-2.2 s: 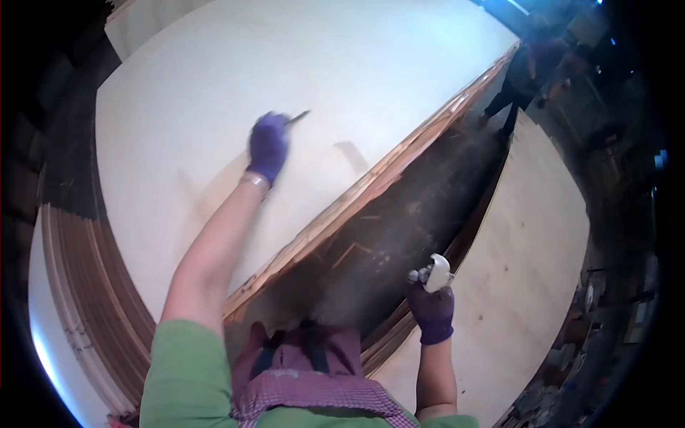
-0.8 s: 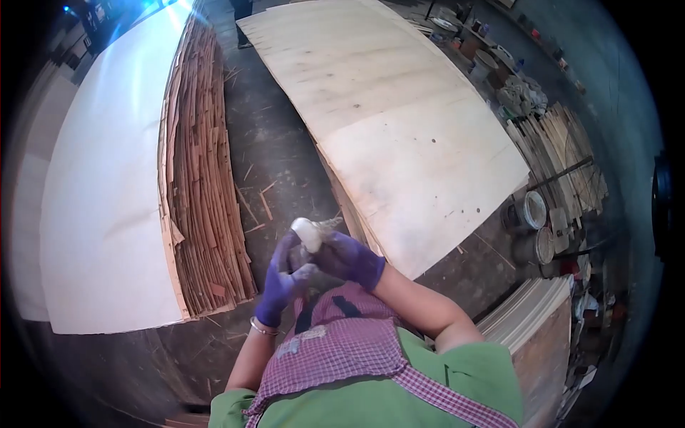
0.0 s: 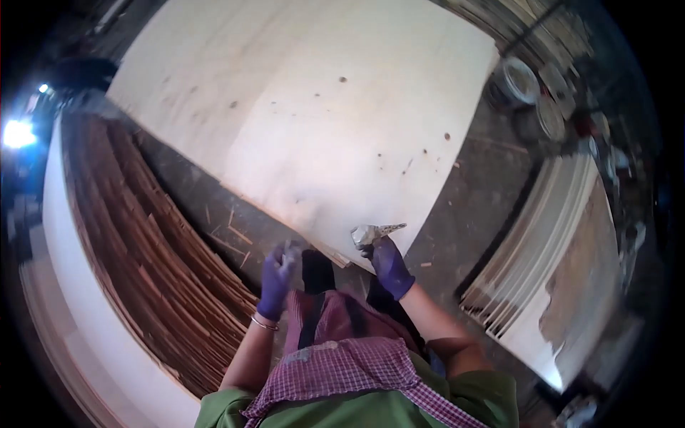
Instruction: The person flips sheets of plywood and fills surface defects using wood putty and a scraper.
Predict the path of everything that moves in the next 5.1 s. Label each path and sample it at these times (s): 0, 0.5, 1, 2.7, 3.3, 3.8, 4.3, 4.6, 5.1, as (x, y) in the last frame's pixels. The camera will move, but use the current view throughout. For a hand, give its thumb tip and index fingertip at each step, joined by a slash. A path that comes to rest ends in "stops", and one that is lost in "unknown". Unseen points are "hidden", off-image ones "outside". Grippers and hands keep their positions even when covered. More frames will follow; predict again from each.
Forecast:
large pale plywood sheet: (273, 75) (273, 75) (273, 75) (273, 75) (273, 75) (273, 75) (273, 75) (273, 75) (301, 140)
narrow metal blade: hidden (216, 129) (198, 125) (206, 82) (246, 218) hidden hidden hidden hidden
scraper with lump of wood putty: (369, 235) (320, 163) (232, 99) (236, 153) (263, 207) (232, 261) (266, 379) (410, 312) (437, 294)
left hand: (294, 253)/(295, 247) (213, 134)/(213, 135) (199, 132)/(198, 130) (203, 92)/(205, 89) (240, 223)/(245, 218) (216, 313)/(207, 301) (281, 403)/(247, 385) (398, 330)/(391, 312) (361, 269)/(366, 270)
right hand: (372, 241)/(360, 236) (319, 156)/(319, 154) (234, 98)/(234, 96) (227, 163)/(232, 162) (260, 216)/(260, 215) (240, 270)/(241, 265) (275, 384)/(260, 376) (412, 318)/(398, 307) (445, 296)/(435, 288)

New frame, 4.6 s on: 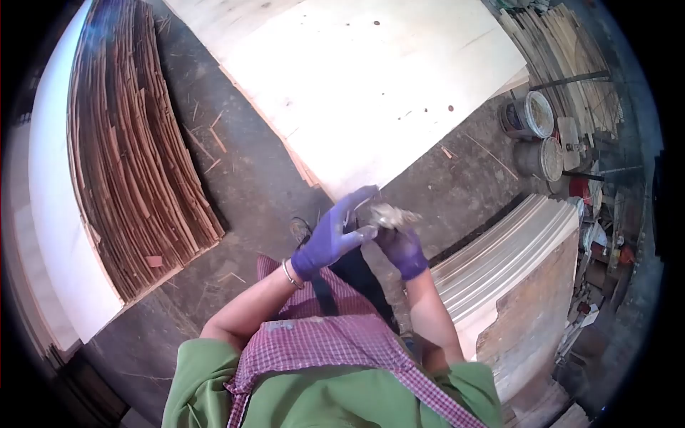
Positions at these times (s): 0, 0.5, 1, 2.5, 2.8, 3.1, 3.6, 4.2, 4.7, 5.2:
large pale plywood sheet: (337, 37) (327, 50) (256, 32) hidden hidden hidden (56, 247) (49, 269) (42, 261) (48, 284)
scraper with lump of wood putty: (385, 216) (409, 228) (369, 191) hidden hidden hidden (46, 281) (97, 293) (97, 298) (84, 281)
left hand: (372, 220)/(370, 197) (331, 192)/(335, 197) (276, 231)/(276, 220) (187, 223)/(194, 222) (192, 216)/(198, 217) (196, 227)/(197, 226) (144, 277)/(143, 281) (91, 320)/(85, 320) (93, 321)/(87, 317) (88, 326)/(83, 323)
right hand: (386, 223)/(373, 209) (418, 231)/(407, 224) (373, 193)/(366, 187) unknown

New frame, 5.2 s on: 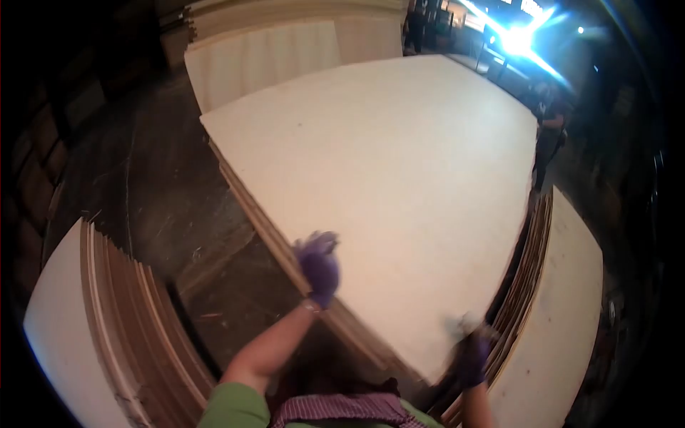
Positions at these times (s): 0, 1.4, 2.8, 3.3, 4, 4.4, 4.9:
large pale plywood sheet: (401, 171) (334, 121) stops
narrow metal blade: hidden (277, 90) (301, 93) (299, 93) (251, 152) (182, 145) (152, 127)
scraper with lump of wood putty: (466, 327) (280, 117) (355, 100) (324, 139) (327, 140) (329, 135) (232, 122)
left hand: (327, 250)/(333, 238) (272, 94)/(273, 94) (295, 96)/(296, 96) (295, 94)/(296, 94) (244, 150)/(248, 150) (177, 146)/(180, 145) (151, 125)/(154, 126)
right hand: (476, 334)/(468, 334) (282, 118)/(281, 115) (352, 98)/(358, 100) (324, 137)/(321, 141) (326, 137)/(327, 144) (328, 131)/(332, 131) (231, 119)/(238, 119)

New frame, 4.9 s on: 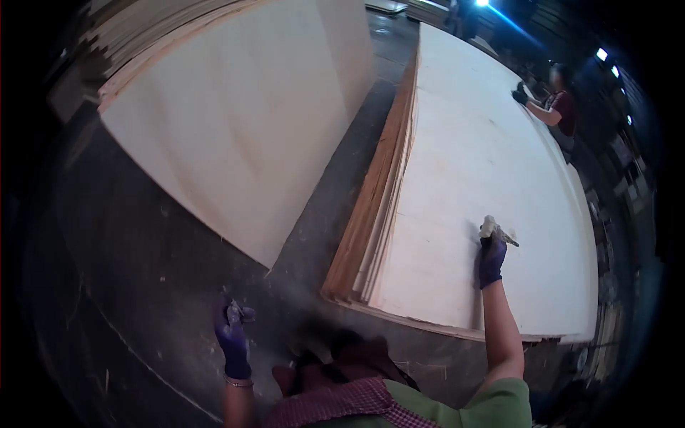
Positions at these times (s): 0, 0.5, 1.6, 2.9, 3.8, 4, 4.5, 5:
narrow metal blade: (233, 308) (234, 194) (328, 120) (429, 109) (370, 59) (361, 53) (368, 57) (418, 38)
scraper with lump of wood putty: (492, 230) (491, 225) (423, 98) (468, 190) (417, 45) (423, 43) (423, 51) (447, 60)
left hand: (231, 306)/(235, 302) (248, 196)/(242, 188) (326, 117)/(330, 128) (420, 107)/(426, 110) (397, 44)/(399, 42) (367, 54)/(368, 59) (366, 56)/(366, 61) (415, 38)/(415, 39)
right hand: (496, 228)/(489, 220) (492, 224)/(487, 218) (428, 97)/(427, 96) (471, 188)/(465, 189) (415, 46)/(415, 47) (422, 43)/(422, 44) (426, 53)/(423, 50) (447, 58)/(447, 63)

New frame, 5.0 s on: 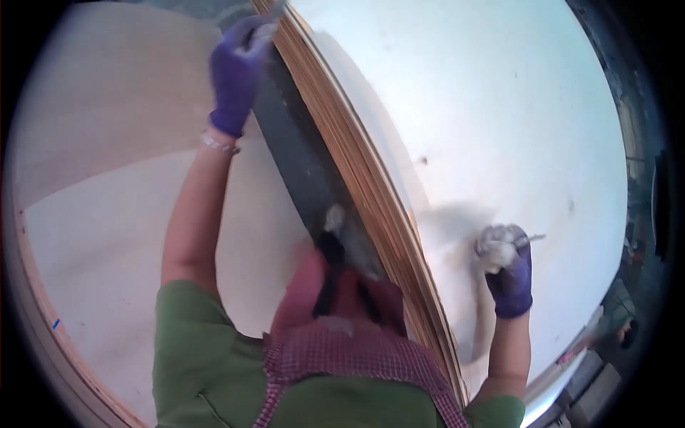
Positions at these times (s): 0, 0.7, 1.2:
narrow metal blade: (274, 15) (464, 226) (554, 96)
scraper with lump of wood putty: (499, 250) (527, 284) (519, 308)
left hand: (267, 31)/(267, 25) (446, 224)/(454, 219) (547, 89)/(546, 90)
right hand: (500, 254)/(495, 239) (532, 295)/(531, 267) (522, 308)/(520, 298)

